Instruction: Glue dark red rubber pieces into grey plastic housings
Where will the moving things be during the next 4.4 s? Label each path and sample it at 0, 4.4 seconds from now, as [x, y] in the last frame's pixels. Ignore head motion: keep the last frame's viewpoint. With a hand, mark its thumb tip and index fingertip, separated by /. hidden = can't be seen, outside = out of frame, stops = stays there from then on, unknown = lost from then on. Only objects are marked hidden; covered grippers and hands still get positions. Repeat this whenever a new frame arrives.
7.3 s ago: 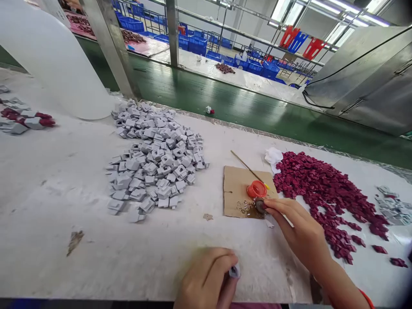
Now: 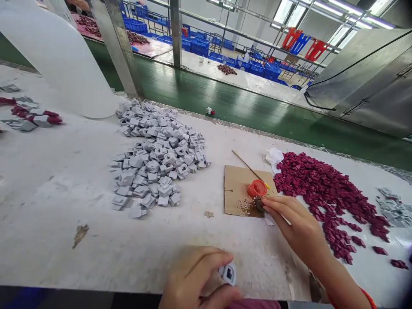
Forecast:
left hand: [237, 287]/[233, 262] [233, 268]/[233, 264]
right hand: [272, 209]/[264, 204] [280, 219]/[278, 207]

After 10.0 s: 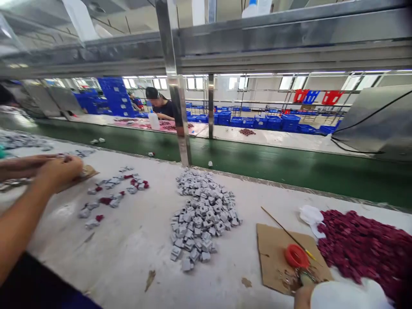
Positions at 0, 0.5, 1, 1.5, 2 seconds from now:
large white plastic glue bottle: hidden [154, 149] [154, 156] [155, 160] [155, 160]
pile of grey plastic housings: [202, 215] [202, 215] [202, 215] [209, 202] [207, 210]

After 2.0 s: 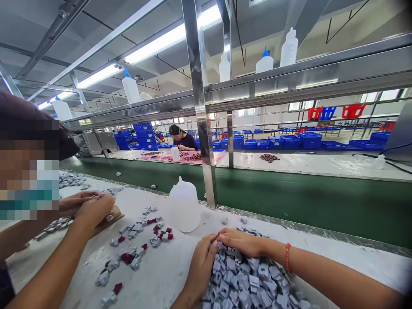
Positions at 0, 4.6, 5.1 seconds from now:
pile of grey plastic housings: [248, 276] outside outside

